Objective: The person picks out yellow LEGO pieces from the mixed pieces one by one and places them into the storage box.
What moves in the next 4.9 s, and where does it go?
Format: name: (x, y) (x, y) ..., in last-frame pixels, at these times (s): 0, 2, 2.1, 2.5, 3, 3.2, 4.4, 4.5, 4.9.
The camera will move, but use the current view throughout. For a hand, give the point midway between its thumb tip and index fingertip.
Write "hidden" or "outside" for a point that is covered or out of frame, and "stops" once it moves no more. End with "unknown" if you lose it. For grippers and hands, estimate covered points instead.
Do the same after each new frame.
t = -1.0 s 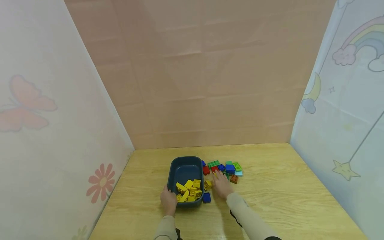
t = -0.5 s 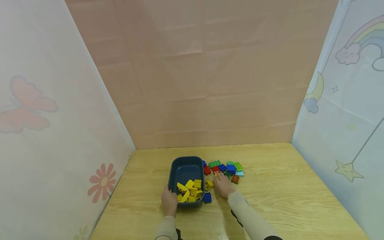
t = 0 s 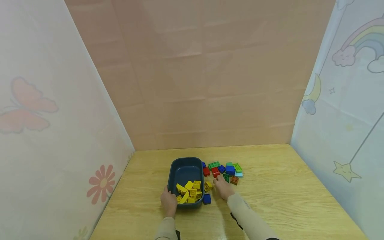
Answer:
small yellow LEGO brick: (215, 181) (192, 183) (192, 184) (188, 186) (190, 189) stops
right hand: (219, 187) (193, 187) unknown

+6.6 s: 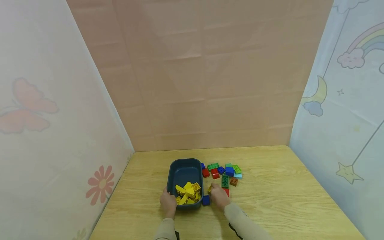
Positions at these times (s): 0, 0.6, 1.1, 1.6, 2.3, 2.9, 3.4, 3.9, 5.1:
square yellow LEGO brick: (210, 189) (204, 173) (195, 180) (195, 181) stops
left hand: (171, 194) (170, 194) (170, 194) (171, 193) (171, 194) (171, 194) (170, 192) (179, 190) (212, 206)
right hand: (214, 194) (208, 181) (199, 186) (200, 189) (199, 188) (198, 187) (218, 190) (238, 203) (241, 210)

